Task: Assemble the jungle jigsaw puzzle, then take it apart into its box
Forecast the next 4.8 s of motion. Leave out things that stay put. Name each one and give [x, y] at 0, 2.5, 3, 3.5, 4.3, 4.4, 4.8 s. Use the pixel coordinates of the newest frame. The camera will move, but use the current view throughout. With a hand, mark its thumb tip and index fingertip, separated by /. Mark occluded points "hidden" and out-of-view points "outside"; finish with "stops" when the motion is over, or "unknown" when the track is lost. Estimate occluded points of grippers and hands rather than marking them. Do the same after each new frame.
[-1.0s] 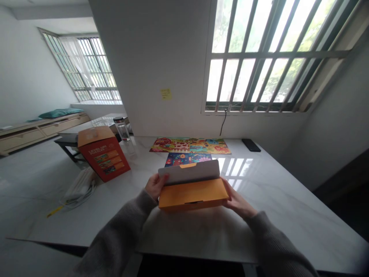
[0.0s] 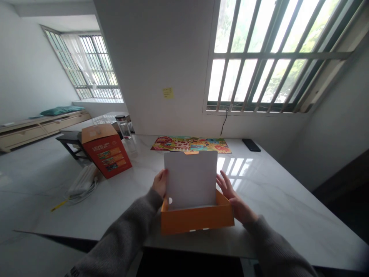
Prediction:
orange cardboard puzzle box: [194, 199] [161, 195] [162, 194] [162, 194] [161, 190] stops
orange-backed jigsaw piece: hidden [204, 175] [203, 177] [187, 174] [150, 213] stops
left hand: [168, 170]/[173, 171] [136, 174]/[135, 175] [137, 174]/[136, 174] [137, 174]/[136, 175] [156, 174]/[158, 171] [172, 183]/[174, 182] [166, 205]/[173, 195]
right hand: [223, 198]/[221, 172] [204, 174]/[201, 171] [207, 176]/[202, 175] [192, 174]/[185, 170] [198, 173]/[195, 174] [198, 171]/[195, 172] [192, 175]/[186, 171]

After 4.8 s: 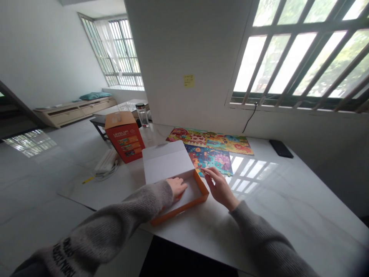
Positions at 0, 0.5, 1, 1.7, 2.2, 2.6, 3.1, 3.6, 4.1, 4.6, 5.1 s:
orange cardboard puzzle box: [173, 185] [173, 185] [173, 185] [173, 185] [173, 185] [173, 185] [162, 188] [160, 181] stops
blue jungle jigsaw puzzle: [209, 160] [209, 160] [209, 160] [209, 160] [209, 160] [207, 160] [205, 164] [209, 173] [208, 178] [214, 176] [214, 176]
stack of jigsaw pieces: [179, 187] [182, 182] [155, 175] [153, 171] [176, 171] [174, 180] [165, 182] [155, 183] [158, 176] [156, 180] [162, 177]
left hand: [176, 199]/[183, 190] [185, 173]/[186, 171] [161, 174]/[161, 166] [154, 169]/[155, 161] [179, 168]/[178, 162] [179, 180]/[178, 174] [169, 183]/[170, 176] [157, 186]/[160, 178] [160, 179]/[162, 172] [157, 183]/[161, 177] [162, 179]/[164, 173]
right hand: [207, 176]/[200, 170] [200, 181]/[191, 173] [181, 186]/[175, 183] [168, 201]/[163, 196] [196, 170]/[186, 167] [213, 159]/[212, 154] [217, 164]/[218, 161] [226, 172]/[228, 167] [209, 167]/[205, 167] [192, 164]/[187, 162] [195, 163]/[193, 162]

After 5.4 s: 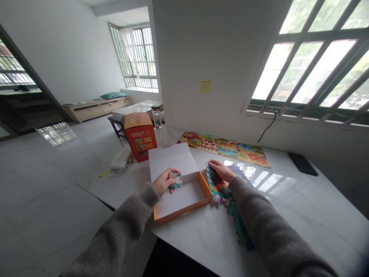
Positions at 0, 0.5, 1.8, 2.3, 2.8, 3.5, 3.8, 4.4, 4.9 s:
stack of jigsaw pieces: [176, 181] [186, 177] [186, 182] [206, 173] [203, 178] [193, 176] stops
left hand: [177, 181]/[178, 174] [185, 175]/[186, 171] [187, 184]/[190, 175] [205, 173]/[206, 164] [209, 177]/[205, 170] [194, 170]/[194, 168] [193, 173]/[191, 167] [190, 175]/[191, 168] [193, 173]/[194, 167]
right hand: [208, 163]/[208, 167] [193, 169]/[194, 169] [218, 173]/[214, 168] [214, 169]/[209, 161] [208, 170]/[204, 167] [201, 177]/[201, 176] [216, 168]/[210, 164] [218, 171]/[214, 169] [219, 161]/[219, 157]

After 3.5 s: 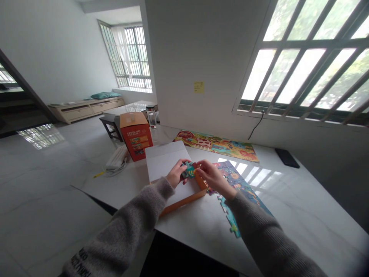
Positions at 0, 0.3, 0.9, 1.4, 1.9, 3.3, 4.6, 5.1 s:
left hand: [189, 165]/[189, 163] [188, 168]/[186, 163] [186, 170]/[186, 164] [189, 168]/[189, 163] [195, 166]/[194, 161] [190, 171]/[190, 164] [192, 176]/[192, 169] [191, 178]/[193, 170]
right hand: [196, 171]/[196, 170] [210, 163]/[204, 160] [212, 167]/[208, 165] [212, 157]/[212, 153] [196, 160]/[197, 157] [210, 189]/[208, 180] [213, 192]/[211, 184] [218, 176]/[216, 175]

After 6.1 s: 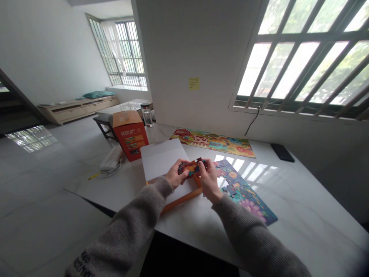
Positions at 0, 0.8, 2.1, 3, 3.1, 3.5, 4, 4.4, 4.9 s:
dark blue jigsaw pieces: hidden hidden [217, 165] [210, 155] [200, 162] [192, 164] [192, 164] [201, 163] hidden
right hand: [199, 161]/[200, 163] [200, 160]/[200, 162] [227, 166]/[221, 162] [216, 152]/[214, 155] [206, 158]/[204, 161] [195, 165]/[189, 159] [195, 162]/[193, 157] [201, 160]/[200, 155] [193, 168]/[190, 162]

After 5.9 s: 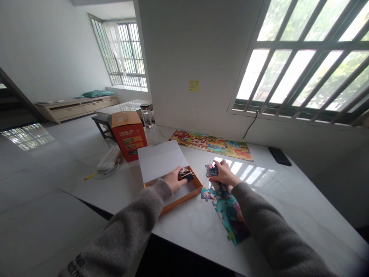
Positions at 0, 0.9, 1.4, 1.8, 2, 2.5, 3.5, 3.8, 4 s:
left hand: [188, 180]/[186, 175] [181, 165]/[183, 165] [187, 171]/[183, 165] [186, 172]/[184, 163] [185, 173]/[182, 165] [189, 171]/[187, 166] [186, 173]/[186, 165] stops
right hand: [210, 178]/[213, 162] [196, 162]/[194, 156] [196, 164]/[193, 159] [192, 166]/[187, 163] [203, 165]/[200, 155] [192, 169]/[189, 158] [202, 163]/[200, 165] [198, 168]/[194, 160] [212, 177]/[211, 171]

